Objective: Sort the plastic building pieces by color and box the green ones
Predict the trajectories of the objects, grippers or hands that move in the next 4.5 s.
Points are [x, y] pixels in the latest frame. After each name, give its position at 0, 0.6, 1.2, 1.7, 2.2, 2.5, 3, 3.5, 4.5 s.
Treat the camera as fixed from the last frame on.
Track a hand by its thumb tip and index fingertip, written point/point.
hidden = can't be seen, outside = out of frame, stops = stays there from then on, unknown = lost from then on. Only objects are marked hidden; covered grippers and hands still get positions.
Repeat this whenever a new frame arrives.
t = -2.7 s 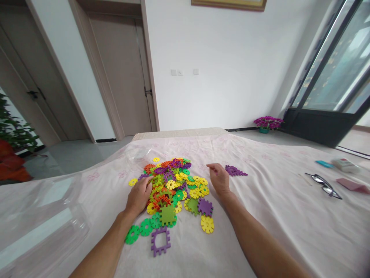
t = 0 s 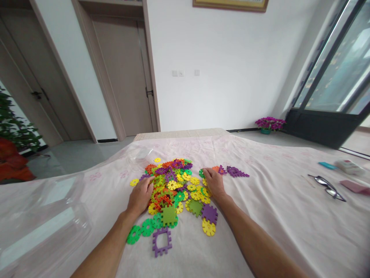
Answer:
green snowflake disc: [202, 173] [206, 172] [207, 181] stops
right hand: [204, 170]/[201, 174] [208, 169]/[209, 167] [209, 168]/[209, 170] [211, 167]/[211, 172] [215, 166]/[211, 171] [215, 167]/[210, 170] [212, 170]/[209, 170] [213, 168]/[210, 169] [210, 170]/[207, 170]

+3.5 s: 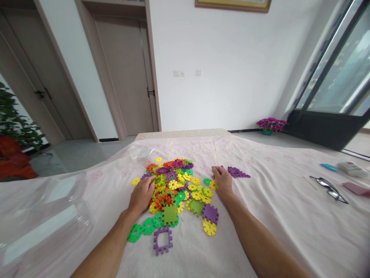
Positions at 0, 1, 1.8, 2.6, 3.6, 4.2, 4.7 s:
yellow snowflake disc: hidden hidden hidden [198, 178] [215, 169] [212, 170] [205, 164]
right hand: [214, 168]/[212, 169] [211, 170]/[208, 170] [187, 190]/[184, 184] [199, 177]/[196, 177] [219, 167]/[216, 164] [216, 169]/[214, 164] [217, 173]/[218, 169]

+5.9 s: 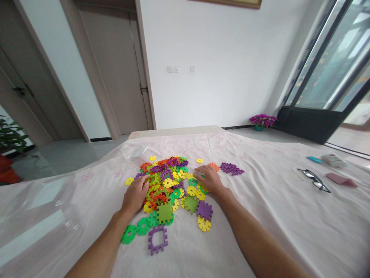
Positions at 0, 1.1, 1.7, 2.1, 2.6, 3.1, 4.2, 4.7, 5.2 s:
yellow snowflake disc: [191, 177] [191, 177] [193, 176] [193, 175] [193, 175] [197, 164] stops
green snowflake disc: [193, 182] [193, 182] [193, 182] [193, 182] [193, 182] [193, 182] [189, 181] [192, 179] [194, 175]
right hand: [195, 175]/[195, 172] [195, 179]/[195, 180] [196, 174]/[194, 175] [197, 176]/[193, 174] [196, 174]/[196, 176] [202, 168]/[201, 162] [189, 185]/[186, 179] [191, 182]/[191, 181] [194, 177]/[191, 177]

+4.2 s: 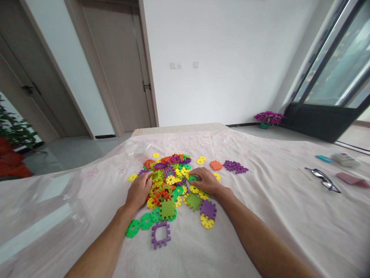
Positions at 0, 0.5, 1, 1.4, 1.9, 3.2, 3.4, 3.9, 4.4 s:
green snowflake disc: [193, 178] [195, 177] [197, 172] [198, 173] [198, 173] [198, 173] [200, 168] [209, 163] [234, 159]
right hand: [192, 183]/[189, 177] [194, 179]/[194, 179] [197, 174]/[194, 174] [197, 175]/[194, 173] [197, 175]/[193, 174] [197, 175]/[193, 174] [200, 169]/[198, 167] [210, 163]/[208, 161] [235, 158]/[235, 155]

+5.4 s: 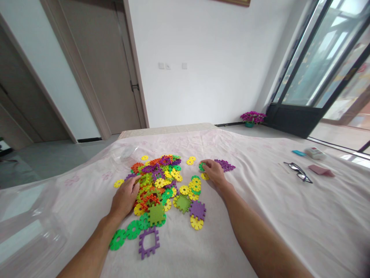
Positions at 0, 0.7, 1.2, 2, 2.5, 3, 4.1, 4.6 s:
purple toothed building piece: [220, 163] [220, 163] [217, 163] [227, 157] stops
orange square building piece: [205, 165] [205, 165] [205, 165] [204, 164] [211, 160] [215, 159] stops
right hand: [204, 167]/[201, 163] [197, 166]/[193, 165] [215, 167]/[214, 161] [206, 169]/[201, 162] [211, 162]/[207, 157] [190, 188]/[185, 181] [191, 190]/[189, 185] [196, 197]/[192, 191]

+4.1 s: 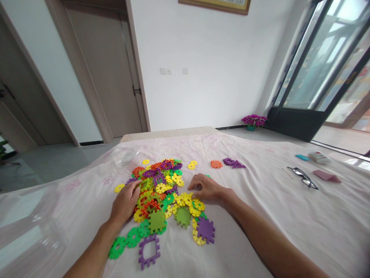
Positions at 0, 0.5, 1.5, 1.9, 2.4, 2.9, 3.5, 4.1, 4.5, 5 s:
yellow snowflake disc: [198, 205] [199, 198] [202, 204] [202, 202] [203, 187] [205, 177] [201, 169] stops
right hand: [193, 196]/[190, 191] [197, 204]/[194, 197] [203, 210]/[194, 197] [201, 208]/[202, 200] [202, 189]/[204, 187] [204, 178]/[203, 179] [196, 188]/[192, 179] [196, 194]/[189, 185] [196, 192]/[189, 187] [196, 193]/[191, 190]

